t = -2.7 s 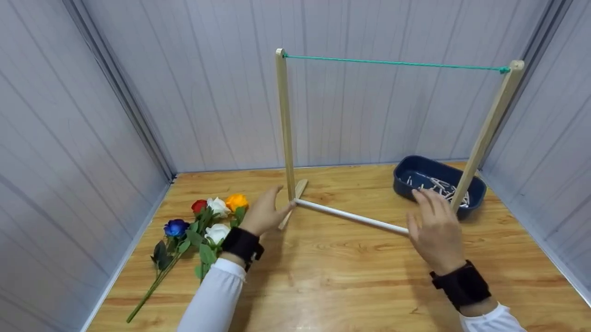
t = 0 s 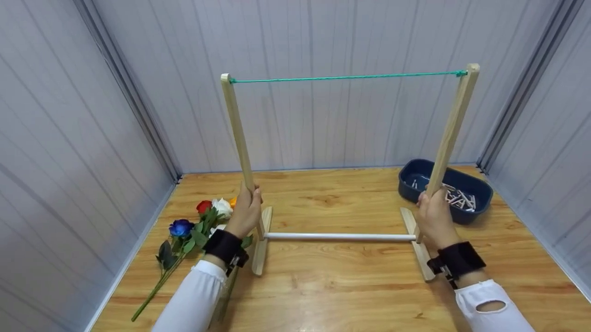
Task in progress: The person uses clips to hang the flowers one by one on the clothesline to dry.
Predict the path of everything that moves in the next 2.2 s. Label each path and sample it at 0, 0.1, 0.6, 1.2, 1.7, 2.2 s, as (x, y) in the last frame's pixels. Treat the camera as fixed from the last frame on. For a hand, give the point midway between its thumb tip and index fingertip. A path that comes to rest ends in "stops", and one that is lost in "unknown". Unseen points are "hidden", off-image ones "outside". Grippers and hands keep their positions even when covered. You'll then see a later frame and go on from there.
right hand: (423, 189) (422, 191) (417, 191) (442, 182) (425, 198) (431, 209)

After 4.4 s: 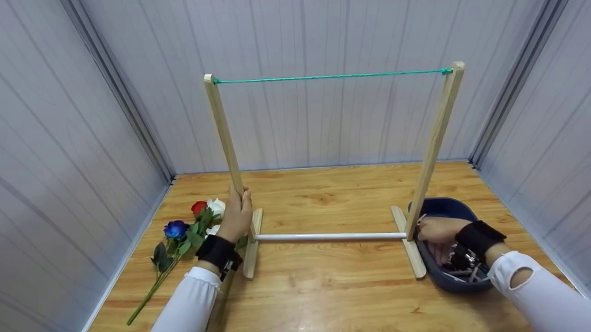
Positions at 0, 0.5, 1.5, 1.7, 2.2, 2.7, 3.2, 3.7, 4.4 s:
left hand: (246, 188) (245, 188) (257, 189) stops
right hand: (419, 242) (426, 245) (434, 246) (431, 241) (442, 216) (445, 221) (448, 221) (454, 221) (462, 221)

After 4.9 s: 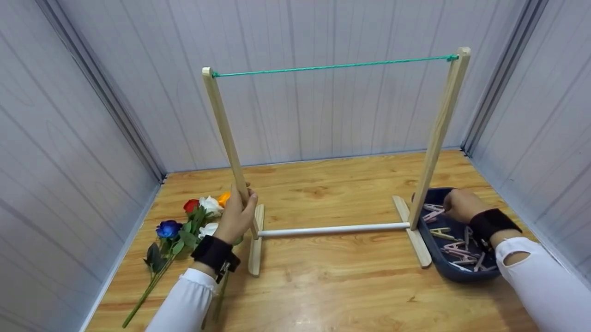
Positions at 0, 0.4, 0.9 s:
beige clothespin: (434, 209) (435, 205) (448, 190)
right hand: (443, 213) (446, 206) (457, 194)

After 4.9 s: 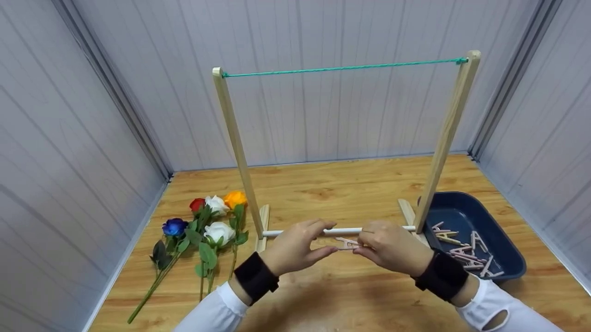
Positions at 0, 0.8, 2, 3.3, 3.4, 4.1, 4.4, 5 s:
beige clothespin: (348, 244) (353, 244) (355, 251) (357, 252) (358, 252) (357, 248) (355, 245) (344, 220)
orange rose: (235, 199) (235, 199) (236, 199) (237, 203) (237, 203) (245, 221) (243, 237) (253, 256)
left hand: (334, 236) (251, 226) (230, 260) (249, 228) (247, 224) (226, 198) (225, 186) (240, 169)
right hand: (354, 248) (360, 248) (363, 255) (365, 256) (365, 256) (363, 252) (362, 248) (352, 225)

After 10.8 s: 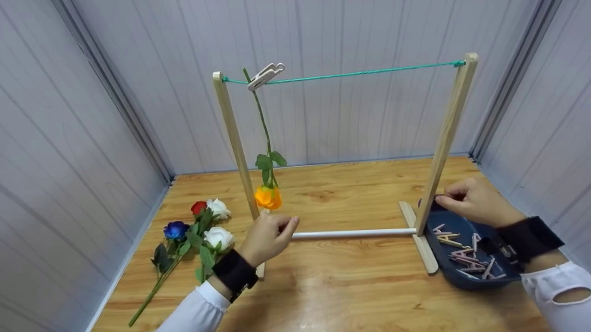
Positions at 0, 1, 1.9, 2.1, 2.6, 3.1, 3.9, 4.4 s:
pink clothespin: (439, 229) (439, 229) (439, 218) (445, 206) (463, 176) (444, 186) (357, 239) (348, 248)
left hand: (287, 227) (297, 244) (300, 248) (303, 246) (307, 235) (311, 231) (336, 243) (342, 247)
right hand: (443, 204) (443, 219) (441, 216) (448, 205) (465, 174) (445, 180) (359, 232) (348, 240)

